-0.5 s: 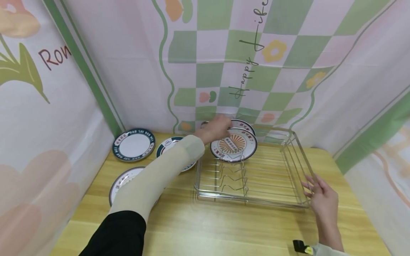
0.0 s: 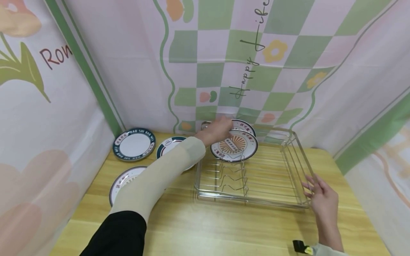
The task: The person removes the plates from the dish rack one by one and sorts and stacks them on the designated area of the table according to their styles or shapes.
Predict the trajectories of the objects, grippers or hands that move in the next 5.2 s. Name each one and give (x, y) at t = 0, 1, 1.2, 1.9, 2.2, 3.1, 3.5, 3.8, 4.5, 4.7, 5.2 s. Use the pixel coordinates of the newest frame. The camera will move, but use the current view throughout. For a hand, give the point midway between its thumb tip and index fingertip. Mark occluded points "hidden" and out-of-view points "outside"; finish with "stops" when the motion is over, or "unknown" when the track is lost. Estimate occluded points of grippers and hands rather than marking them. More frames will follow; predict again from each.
white plate with orange sunburst: (234, 145) (233, 137) (233, 133) (222, 119) (210, 116) (169, 126) (152, 140) (141, 156) (134, 174) (133, 177) (132, 183)
left hand: (240, 136) (237, 130) (237, 125) (218, 114) (205, 112) (162, 125) (145, 138) (133, 154) (130, 171) (129, 172) (126, 179)

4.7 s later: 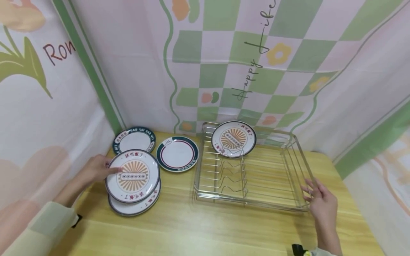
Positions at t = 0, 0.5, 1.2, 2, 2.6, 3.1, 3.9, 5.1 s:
white plate with orange sunburst: (133, 176) (131, 182) (135, 188) (138, 189) (138, 189) stops
left hand: (129, 171) (126, 177) (131, 183) (132, 184) (132, 184) (133, 186) (133, 185) (181, 133)

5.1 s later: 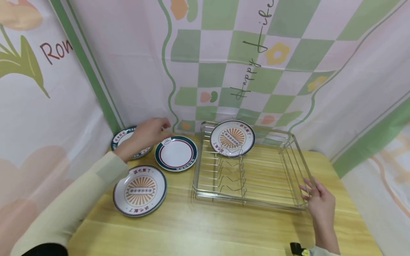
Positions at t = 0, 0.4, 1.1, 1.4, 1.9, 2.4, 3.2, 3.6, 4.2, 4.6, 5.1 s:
white plate with orange sunburst: (232, 139) (232, 139) (232, 139) (232, 138) (233, 138) (233, 139) (232, 140) (232, 136) (231, 132) (229, 128) (225, 125)
left hand: (179, 132) (207, 124) (232, 123) (234, 126) (239, 126) (237, 130) (235, 132) (234, 130) (232, 125) (230, 122) (225, 121)

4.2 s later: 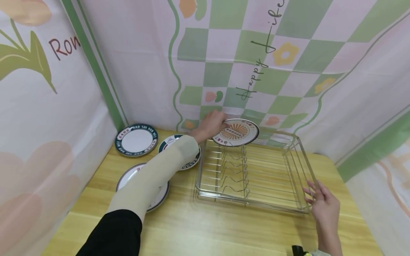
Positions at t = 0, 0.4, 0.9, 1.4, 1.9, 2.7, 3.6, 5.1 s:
white plate with orange sunburst: (235, 132) (233, 128) (230, 125) (222, 119) (210, 119) (177, 127) (146, 158) (137, 182)
left hand: (237, 125) (235, 122) (230, 121) (219, 116) (206, 115) (169, 130) (137, 159) (133, 182)

